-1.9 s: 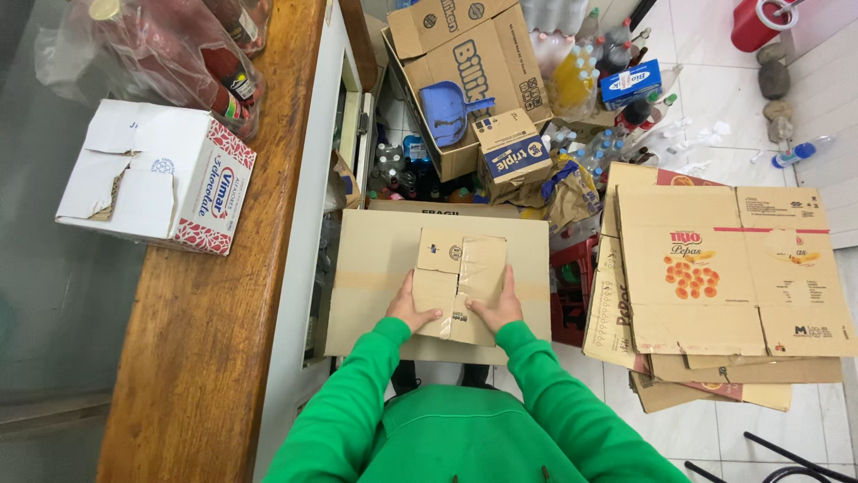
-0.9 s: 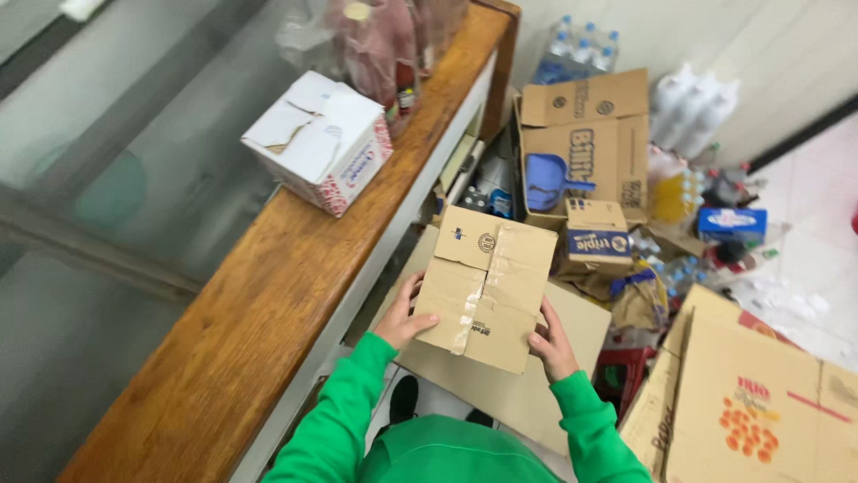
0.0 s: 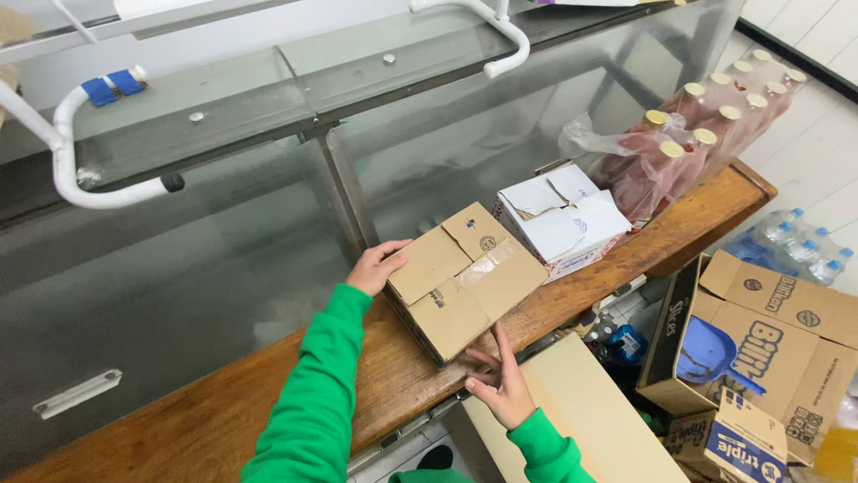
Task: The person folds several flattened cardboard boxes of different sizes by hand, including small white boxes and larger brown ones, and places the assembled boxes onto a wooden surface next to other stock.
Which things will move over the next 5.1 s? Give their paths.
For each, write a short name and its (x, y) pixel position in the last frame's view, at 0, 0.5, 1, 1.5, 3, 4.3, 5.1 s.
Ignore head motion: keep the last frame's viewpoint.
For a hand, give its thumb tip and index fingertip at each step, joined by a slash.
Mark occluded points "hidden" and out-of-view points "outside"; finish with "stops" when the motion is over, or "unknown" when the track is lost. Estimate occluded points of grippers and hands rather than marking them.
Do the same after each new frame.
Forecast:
small brown Triple cardboard box: (464, 282) (475, 265) (469, 259) stops
left hand: (406, 256)/(411, 241) (415, 230)/(423, 223) (393, 249)/(400, 244) (561, 440)/(569, 441) outside outside outside
right hand: (468, 378)/(500, 323) (464, 358)/(496, 312) (492, 371)/(519, 330) (560, 477)/(576, 443) outside outside outside

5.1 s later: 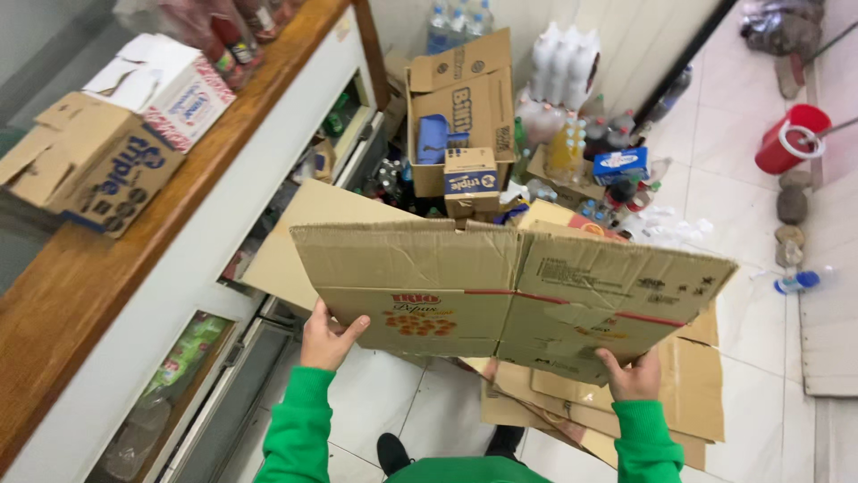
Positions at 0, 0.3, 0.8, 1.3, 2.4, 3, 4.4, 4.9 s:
Trio Pepas cardboard box: (503, 295) (387, 326) (344, 290) (341, 250) (317, 187) (306, 185) (244, 161) (254, 172)
left hand: (366, 319)/(342, 291) (273, 337)/(254, 316) (257, 293)/(244, 272) (274, 264)/(262, 239) (299, 290)/(295, 238) (334, 182)/(342, 163) (280, 173)/(291, 132) (295, 158)/(327, 139)
right hand: (599, 352)/(632, 328) (510, 331)/(531, 312) (462, 286)/(471, 277) (454, 274)/(468, 253) (381, 236)/(426, 219) (326, 273)/(382, 249) (304, 291)/(319, 289) (298, 288)/(305, 292)

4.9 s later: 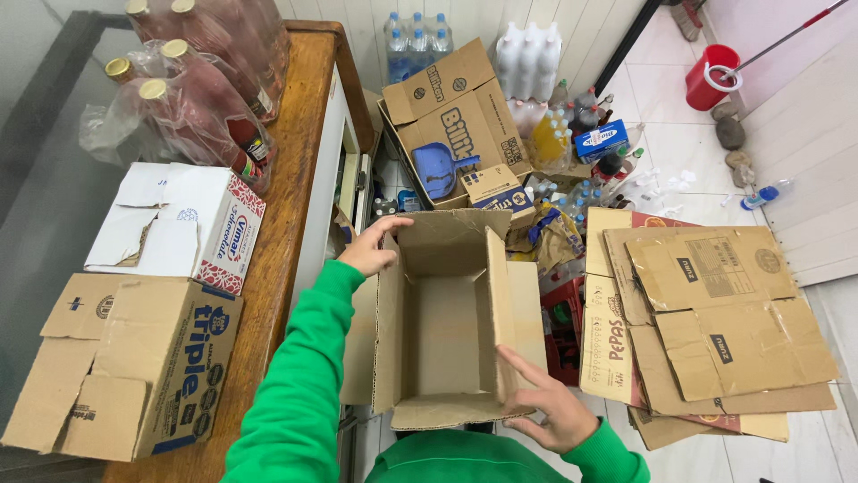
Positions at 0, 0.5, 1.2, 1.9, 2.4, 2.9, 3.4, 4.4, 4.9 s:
Trio Pepas cardboard box: (445, 319) (445, 312) (455, 318) (463, 322) (463, 320) (456, 323) (450, 329) (460, 324) (460, 323)
left hand: (386, 259)/(412, 226) (388, 260)/(410, 226) (452, 248)/(436, 238) (439, 242)/(464, 217) (449, 287)/(458, 269) (456, 314)/(461, 300) (456, 305)/(468, 288) (421, 298)/(401, 269) (404, 284)/(403, 287)
right hand: (502, 419)/(508, 419) (486, 356)/(496, 336) (455, 288)/(487, 246) (490, 278)/(501, 239) (499, 275)/(510, 239) (480, 274)/(499, 240) (466, 281)/(488, 244) (496, 272)/(507, 275) (504, 279)/(505, 298)

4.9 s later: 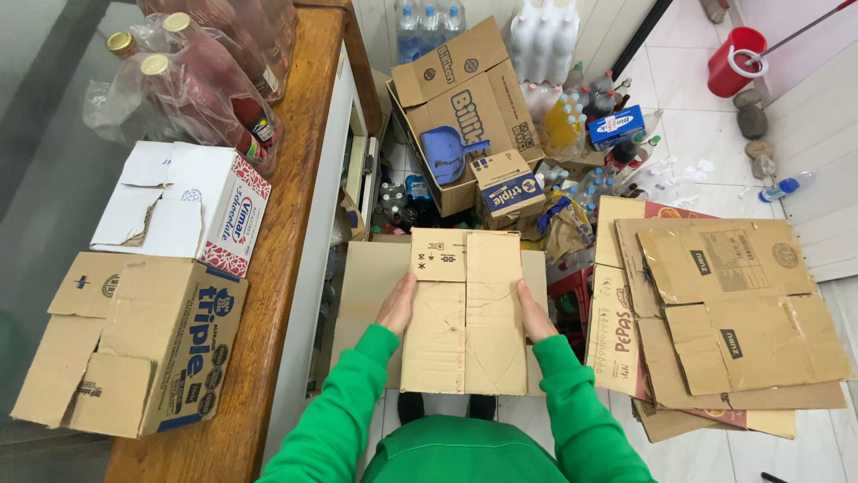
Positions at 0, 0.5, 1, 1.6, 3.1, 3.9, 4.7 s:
Trio Pepas cardboard box: (465, 311) (475, 244) (465, 274) (469, 303) (468, 293) (471, 307) (471, 310)
left hand: (409, 271)/(409, 274) (367, 262)/(388, 239) (401, 299)/(409, 288) (433, 330)/(412, 289) (464, 351)/(457, 295) (456, 232)/(439, 248) (458, 296)/(479, 282)
right hand: (511, 268)/(511, 287) (580, 291)/(538, 259) (496, 356)/(511, 306) (496, 388)/(511, 328) (466, 267)/(488, 224) (492, 261)/(514, 252) (499, 270)/(515, 258)

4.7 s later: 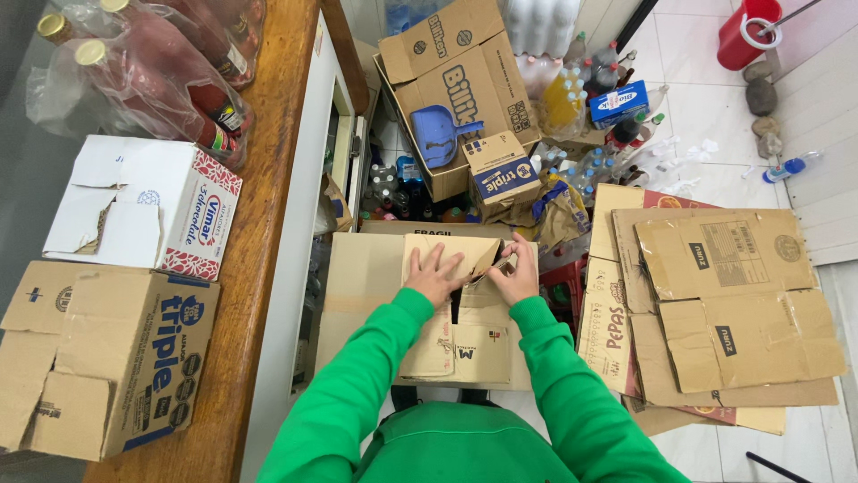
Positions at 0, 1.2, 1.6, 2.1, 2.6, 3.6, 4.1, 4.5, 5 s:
Trio Pepas cardboard box: (459, 309) (458, 308) (459, 309) (456, 310) (459, 310) (417, 308) outside outside outside
left hand: (447, 292)/(469, 278) (457, 280)/(478, 266) (461, 284)/(479, 274) (416, 269)/(402, 247) (406, 279)/(400, 272) (333, 382)/(352, 332) outside outside outside
right hand: (488, 269)/(504, 256) (492, 284)/(503, 268) (510, 275)/(504, 262) (475, 271)/(496, 237) (493, 280)/(525, 253) (509, 314)/(488, 271) outside/(317, 450) outside outside

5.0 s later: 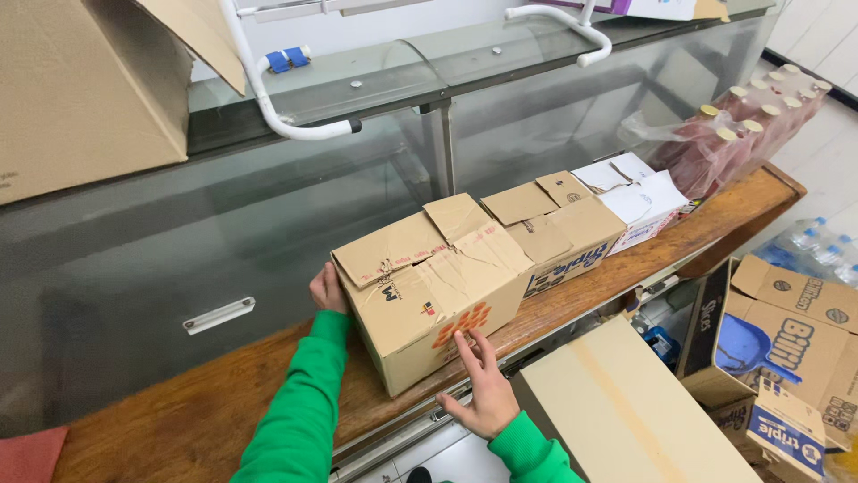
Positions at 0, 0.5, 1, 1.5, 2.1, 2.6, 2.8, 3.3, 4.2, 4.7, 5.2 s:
brown Zuru cardboard box: outside outside outside outside outside outside outside outside outside outside (786, 481)
left hand: (327, 263)/(341, 275) (357, 284)/(358, 278) (411, 379)/(409, 385) outside outside outside outside outside outside outside (634, 467)/(628, 449)
right hand: (437, 394)/(457, 332) (451, 374)/(463, 325) (517, 418)/(540, 376) outside outside outside outside outside outside outside outside

